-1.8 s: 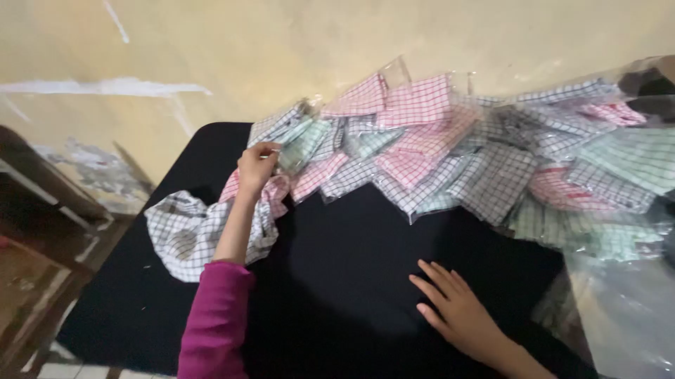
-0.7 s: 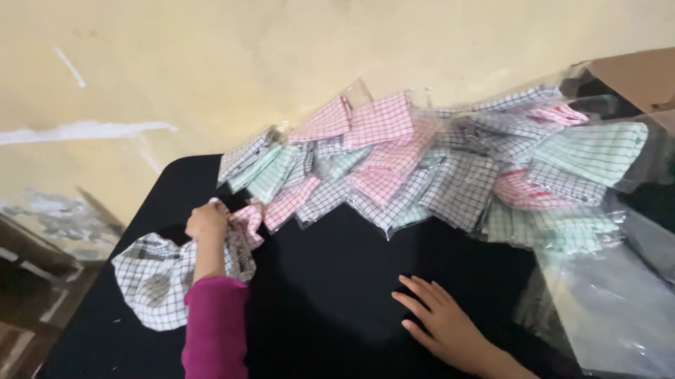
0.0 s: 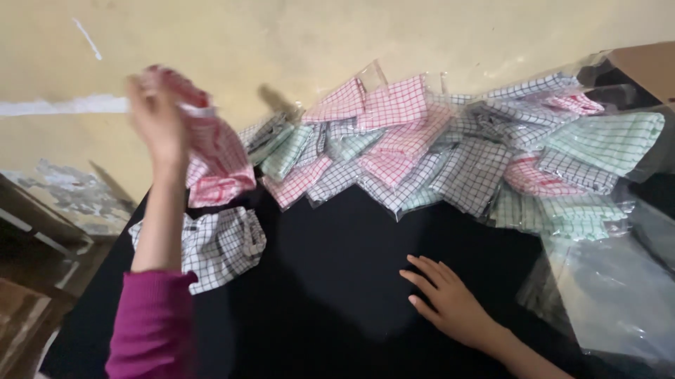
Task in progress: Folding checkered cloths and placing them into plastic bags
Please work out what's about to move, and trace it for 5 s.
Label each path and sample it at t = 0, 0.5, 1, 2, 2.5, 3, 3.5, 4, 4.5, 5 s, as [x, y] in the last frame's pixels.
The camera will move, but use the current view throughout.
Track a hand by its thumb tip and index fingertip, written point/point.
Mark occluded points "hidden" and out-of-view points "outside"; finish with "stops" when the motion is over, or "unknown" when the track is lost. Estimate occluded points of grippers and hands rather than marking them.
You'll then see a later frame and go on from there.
red and white checkered cloth: [209, 145] [303, 290] [318, 319] [358, 371] outside outside [405, 290] [399, 288] [393, 285] [391, 345]
left hand: [153, 75]/[157, 86] [399, 353]/[395, 341] [373, 374]/[385, 367] [274, 346]/[295, 334] outside [152, 347]/[167, 321] [269, 207]/[262, 188] [307, 365]/[312, 324] [255, 333]/[268, 331] outside/[267, 356]
right hand: [411, 299]/[401, 274] [405, 357]/[379, 318] [412, 330]/[390, 318] outside [511, 360]/[490, 337] outside [519, 199]/[511, 191] [483, 362]/[471, 338] [530, 366]/[503, 337] [535, 370]/[509, 345]

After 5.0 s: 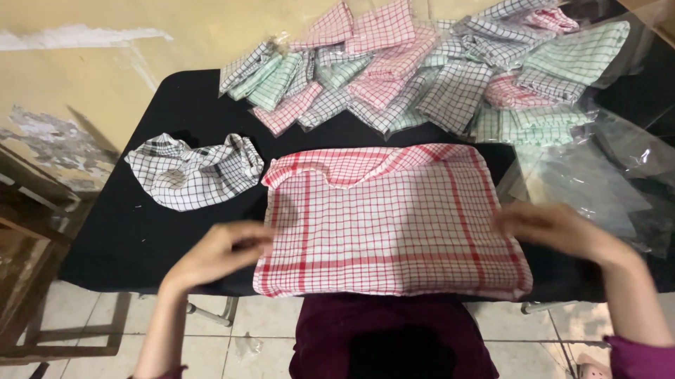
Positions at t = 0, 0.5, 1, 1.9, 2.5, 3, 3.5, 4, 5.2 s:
red and white checkered cloth: [388, 221] [388, 224] [379, 181] [379, 169] [380, 161] [384, 189] [385, 185] stops
left hand: [269, 255]/[279, 237] [280, 170]/[284, 155] [255, 102]/[262, 102] [295, 262]/[303, 243] [258, 228]/[267, 229] [258, 227]/[256, 231] [266, 168]/[261, 174] [275, 180]/[263, 175] [280, 217]/[274, 195]
right hand: [509, 234]/[488, 223] [419, 163]/[408, 139] [474, 110]/[479, 107] [473, 266]/[462, 246] [518, 233]/[522, 232] [542, 217]/[556, 217] [493, 166]/[508, 165] [477, 175]/[490, 166] [502, 214]/[492, 204]

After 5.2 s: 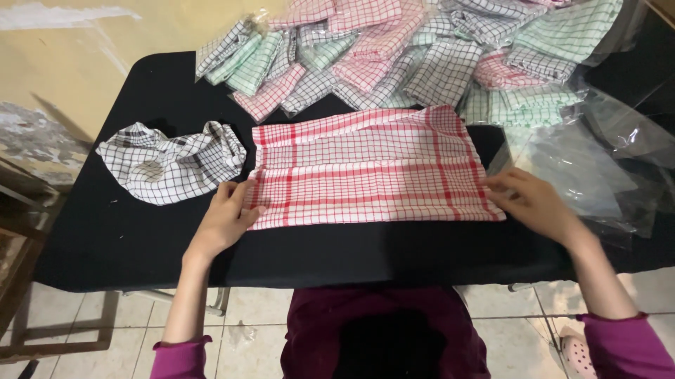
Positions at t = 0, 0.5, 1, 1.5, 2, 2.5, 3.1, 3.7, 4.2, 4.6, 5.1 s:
red and white checkered cloth: [369, 168] [369, 170] [370, 170] [372, 168] [364, 169] [363, 183] [366, 191] [367, 190] [367, 189] [370, 166] [366, 169]
left hand: [263, 207]/[257, 183] [256, 186]/[266, 173] [256, 181]/[266, 168] [272, 143]/[253, 126] [254, 127]/[241, 113] [239, 171]/[236, 147] [250, 214]/[254, 194] [247, 174]/[239, 165] [263, 171]/[262, 164] [261, 140]/[257, 137] [269, 147]/[266, 133]
right hand: [491, 198]/[481, 187] [483, 179]/[488, 168] [475, 171]/[484, 161] [449, 126]/[437, 102] [433, 128]/[428, 109] [472, 161]/[478, 152] [486, 201]/[479, 194] [501, 168]/[493, 159] [461, 170]/[465, 156] [472, 138]/[480, 118] [466, 177]/[468, 168]

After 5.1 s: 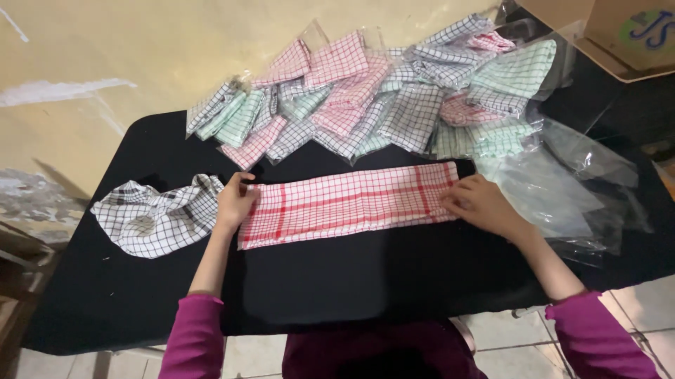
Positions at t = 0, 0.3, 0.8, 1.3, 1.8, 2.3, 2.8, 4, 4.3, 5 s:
red and white checkered cloth: [350, 204] [351, 203] [350, 202] [326, 207] [322, 207] [320, 208] [316, 207] [310, 211] [302, 208] [305, 208]
left hand: [257, 191]/[253, 177] [257, 190]/[256, 178] [346, 195]/[349, 190] [395, 175]/[392, 174] [382, 173]/[378, 179] [364, 176]/[358, 164] [363, 171]/[359, 166] [348, 172]/[347, 170] [324, 178]/[321, 171] [300, 183]/[292, 178]
right hand: [444, 204]/[445, 196] [456, 215]/[459, 207] [432, 195]/[452, 188] [389, 214]/[398, 181] [397, 210]/[387, 192] [382, 218]/[372, 203] [376, 224]/[369, 210] [360, 214]/[356, 190] [324, 232]/[308, 211] [336, 222]/[334, 202]

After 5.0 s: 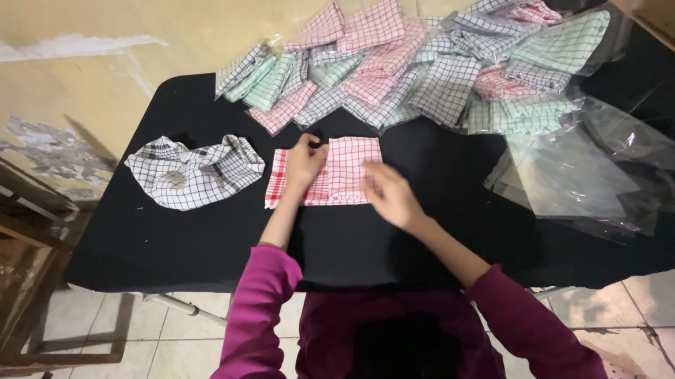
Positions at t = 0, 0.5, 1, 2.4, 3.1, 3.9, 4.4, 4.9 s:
red and white checkered cloth: [329, 173] [326, 173] [370, 165] [348, 168] stops
clear plastic bag: hidden hidden hidden [554, 172] [339, 141] [343, 137] [338, 145] [344, 136]
left hand: [327, 147]/[318, 142] [278, 149]/[274, 148] [302, 151]/[308, 150] [310, 152]/[318, 152] [324, 149]/[329, 126] [308, 142]/[313, 142] [308, 143]/[307, 137] [309, 139]/[306, 118]
right hand: [362, 186]/[361, 166] [364, 172]/[381, 166] [395, 139]/[401, 123] [547, 171]/[556, 165] [328, 188]/[323, 162] [381, 138]/[379, 134] [387, 133]/[381, 130] [382, 136]/[388, 131]

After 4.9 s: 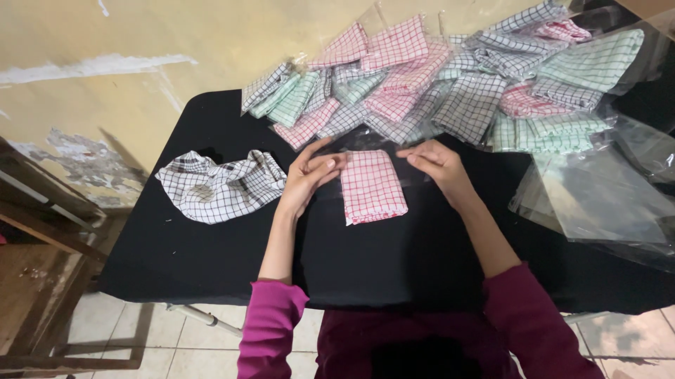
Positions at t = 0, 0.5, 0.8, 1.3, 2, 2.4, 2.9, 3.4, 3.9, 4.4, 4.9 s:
clear plastic bag: [369, 158] [370, 158] [377, 167] [376, 175] [382, 176] [392, 179] [401, 186] [404, 183] [407, 181] [410, 176] [407, 174]
left hand: [335, 161]/[332, 140] [331, 160]/[337, 155] [334, 162]/[339, 154] [335, 164]/[343, 159] [327, 159]/[337, 153] [341, 168]/[351, 156] [350, 177]/[358, 163] [342, 168]/[351, 164] [341, 167]/[352, 161] [343, 171]/[350, 162] [342, 169]/[346, 161]
right hand: [407, 159]/[413, 153] [415, 156]/[414, 153] [415, 166]/[393, 158] [422, 181]/[383, 158] [413, 175]/[380, 162] [404, 166]/[371, 165] [403, 167]/[366, 173] [408, 160]/[370, 166] [414, 156]/[372, 162] stops

